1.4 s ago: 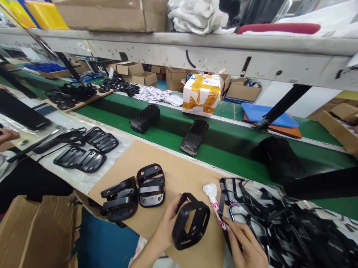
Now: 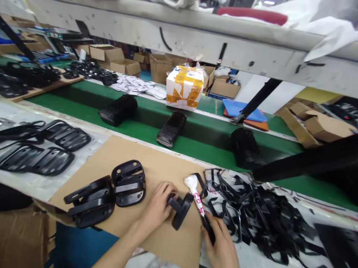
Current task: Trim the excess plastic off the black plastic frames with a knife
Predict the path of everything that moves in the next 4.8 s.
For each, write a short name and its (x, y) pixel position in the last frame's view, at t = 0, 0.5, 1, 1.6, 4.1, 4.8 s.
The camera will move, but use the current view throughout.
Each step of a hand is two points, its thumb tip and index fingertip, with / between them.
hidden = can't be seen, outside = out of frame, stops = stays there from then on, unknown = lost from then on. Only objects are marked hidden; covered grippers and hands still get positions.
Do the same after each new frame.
hammer with white-wrapped head and black grip: (200, 206) (203, 204) (201, 215) (199, 229) (202, 214) (198, 198)
black plastic frame with handle: (181, 209) (181, 191) (184, 191) (186, 191) (169, 244) (215, 242)
left hand: (174, 196)/(177, 196) (168, 186)/(175, 182) (170, 186)/(177, 173) (172, 187)/(177, 171) (179, 201)/(178, 214) (178, 219)/(181, 200)

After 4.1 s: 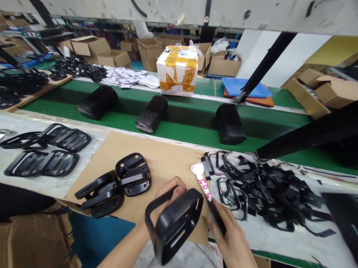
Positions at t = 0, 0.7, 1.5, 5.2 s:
hammer with white-wrapped head and black grip: (208, 195) (203, 187) stops
black plastic frame with handle: (176, 223) (220, 218) (197, 210) outside
left hand: (181, 185)/(183, 197) (183, 201)/(185, 184) (170, 199)/(180, 189) unknown
right hand: (213, 216)/(211, 199) (201, 201)/(191, 202) (188, 215)/(178, 219) (185, 206)/(181, 205)

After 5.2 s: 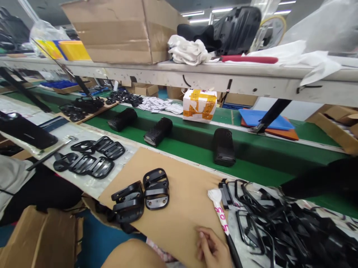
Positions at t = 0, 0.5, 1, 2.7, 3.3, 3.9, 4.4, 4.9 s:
black plastic frame with handle: (129, 211) (129, 211) (128, 207) hidden hidden (202, 204) (204, 214) (200, 215)
U-shaped black plastic strip: hidden hidden hidden (217, 190) (235, 186) (207, 203) (202, 215) (201, 216)

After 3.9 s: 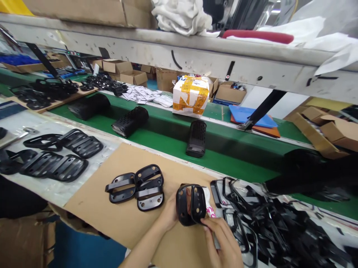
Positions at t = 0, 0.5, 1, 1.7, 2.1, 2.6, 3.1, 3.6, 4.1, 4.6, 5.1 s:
black plastic frame with handle: (191, 204) (192, 216) (188, 216) (199, 239) (197, 238) (198, 243) (194, 239) (200, 233) (203, 224) (197, 227) (188, 216)
U-shaped black plastic strip: (196, 205) (190, 219) (189, 220) hidden hidden hidden hidden hidden hidden hidden hidden
left hand: (185, 192)/(188, 190) (188, 199)/(190, 194) (182, 198)/(184, 195) (191, 213)/(192, 226) (189, 211)/(193, 221) (188, 214)/(191, 229) (183, 213)/(183, 229) (182, 213)/(188, 230) (185, 221)/(187, 236) (189, 235)/(185, 237) (184, 206)/(183, 211)
right hand: (208, 228)/(201, 223) (206, 242)/(193, 234) (199, 245)/(185, 236) (203, 239)/(207, 208) (198, 235)/(203, 207) (201, 248)/(204, 212) (194, 244)/(199, 211) (201, 236)/(204, 204) (208, 222)/(213, 197) (196, 230)/(203, 200) (203, 244)/(210, 213)

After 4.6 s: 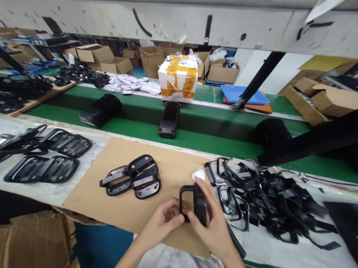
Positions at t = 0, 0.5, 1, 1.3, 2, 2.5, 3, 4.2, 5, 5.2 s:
hammer with white-wrapped head and black grip: (224, 219) (224, 219) (210, 199) (216, 197) (209, 216) (201, 210) (200, 208) (212, 212) (225, 213) (220, 209)
black plastic frame with handle: (195, 205) (186, 198) (189, 190) (190, 189) (192, 178) (193, 180) (192, 180) (193, 181) (186, 190) (190, 189)
left hand: (186, 213)/(183, 215) (181, 189)/(180, 193) (179, 176)/(183, 170) (179, 182)/(185, 169) (179, 176)/(182, 161) (180, 179)/(184, 163) (178, 179)/(183, 162) (178, 178)/(182, 162) (188, 180)/(194, 185) unknown
right hand: (191, 208)/(196, 181) (200, 218)/(205, 192) (213, 211)/(208, 192) (218, 202)/(212, 188) (210, 224)/(205, 215) (203, 215)/(198, 205) (202, 216)/(199, 204) (209, 218)/(209, 208) (202, 210)/(207, 199) (198, 207)/(200, 196)

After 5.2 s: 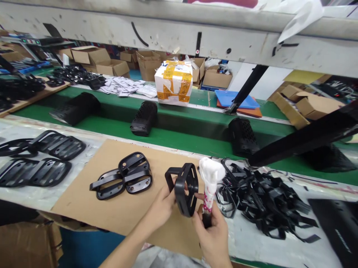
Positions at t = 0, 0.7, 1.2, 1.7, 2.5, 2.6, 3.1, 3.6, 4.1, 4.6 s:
hammer with white-wrapped head and black grip: (208, 203) (206, 177) (206, 198) (196, 204) (197, 204) (199, 202) (206, 203) (196, 208) (207, 202) (195, 197)
black plastic frame with handle: (184, 189) (194, 185) (182, 174) (185, 176) (186, 177) (186, 177) (186, 178) (186, 179) (185, 179) (168, 204)
right hand: (192, 206)/(194, 196) (200, 178)/(200, 186) (203, 202)/(196, 205) (195, 207)/(191, 219) (197, 206)/(192, 200) (200, 207)/(195, 200) (202, 208)/(200, 202) (196, 210)/(193, 206) (204, 208)/(199, 202) (197, 206)/(194, 189)

